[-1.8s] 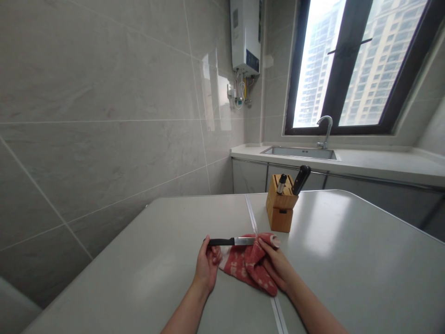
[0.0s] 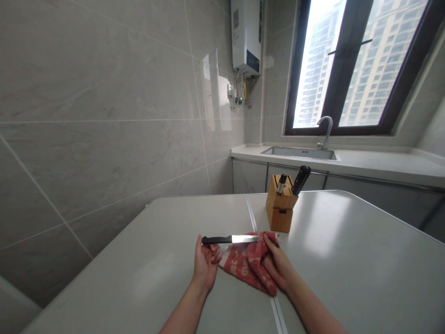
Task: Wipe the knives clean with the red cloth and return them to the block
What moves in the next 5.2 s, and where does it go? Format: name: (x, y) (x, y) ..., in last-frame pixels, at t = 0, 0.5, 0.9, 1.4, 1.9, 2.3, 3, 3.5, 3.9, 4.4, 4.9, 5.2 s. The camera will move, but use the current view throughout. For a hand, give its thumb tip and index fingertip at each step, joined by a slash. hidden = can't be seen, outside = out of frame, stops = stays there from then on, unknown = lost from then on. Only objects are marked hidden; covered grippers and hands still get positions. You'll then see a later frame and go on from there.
small black-handled knife: (232, 239) (230, 240) (231, 240) (232, 239) (232, 239) (233, 240) (234, 240) (234, 240) (233, 240) (234, 240) (236, 234) (252, 242)
left hand: (203, 234)/(212, 251) (204, 236)/(208, 253) (204, 235)/(209, 252) (204, 235)/(210, 251) (204, 235)/(210, 251) (206, 238)/(210, 247) (208, 240)/(211, 247) (208, 239)/(211, 246) (207, 237)/(210, 248) (206, 236)/(212, 252) (210, 236)/(216, 249) (224, 240)/(233, 256)
right hand: (264, 235)/(259, 234) (264, 235)/(260, 233) (264, 236)/(262, 234) (264, 236)/(263, 235) (265, 236)/(268, 236) (266, 235)/(268, 236) (266, 235)/(269, 236) (266, 235)/(270, 236) (266, 235)/(268, 236) (266, 234)/(263, 234) (268, 233)/(262, 234) (261, 237)/(258, 236)

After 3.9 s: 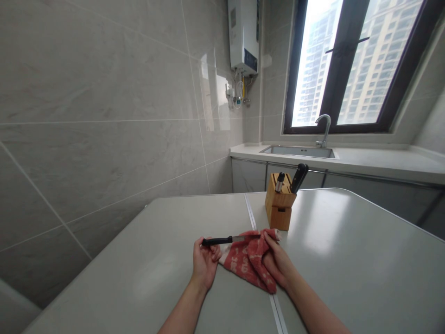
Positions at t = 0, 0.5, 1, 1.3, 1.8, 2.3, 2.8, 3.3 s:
small black-handled knife: (232, 239) (233, 239) (235, 233) (251, 241) (254, 245) (252, 242) (241, 241) (234, 242)
left hand: (206, 237)/(209, 247) (205, 236)/(211, 251) (208, 235)/(215, 248) (223, 239)/(232, 255) (237, 251)/(236, 261) (226, 241)/(229, 254) (215, 236)/(219, 249) (209, 236)/(211, 250)
right hand: (265, 234)/(267, 235) (265, 233)/(261, 233) (267, 231)/(261, 232) (260, 236)/(257, 234) (257, 240)/(253, 236) (258, 238)/(257, 235) (260, 236)/(257, 235) (261, 234)/(260, 234)

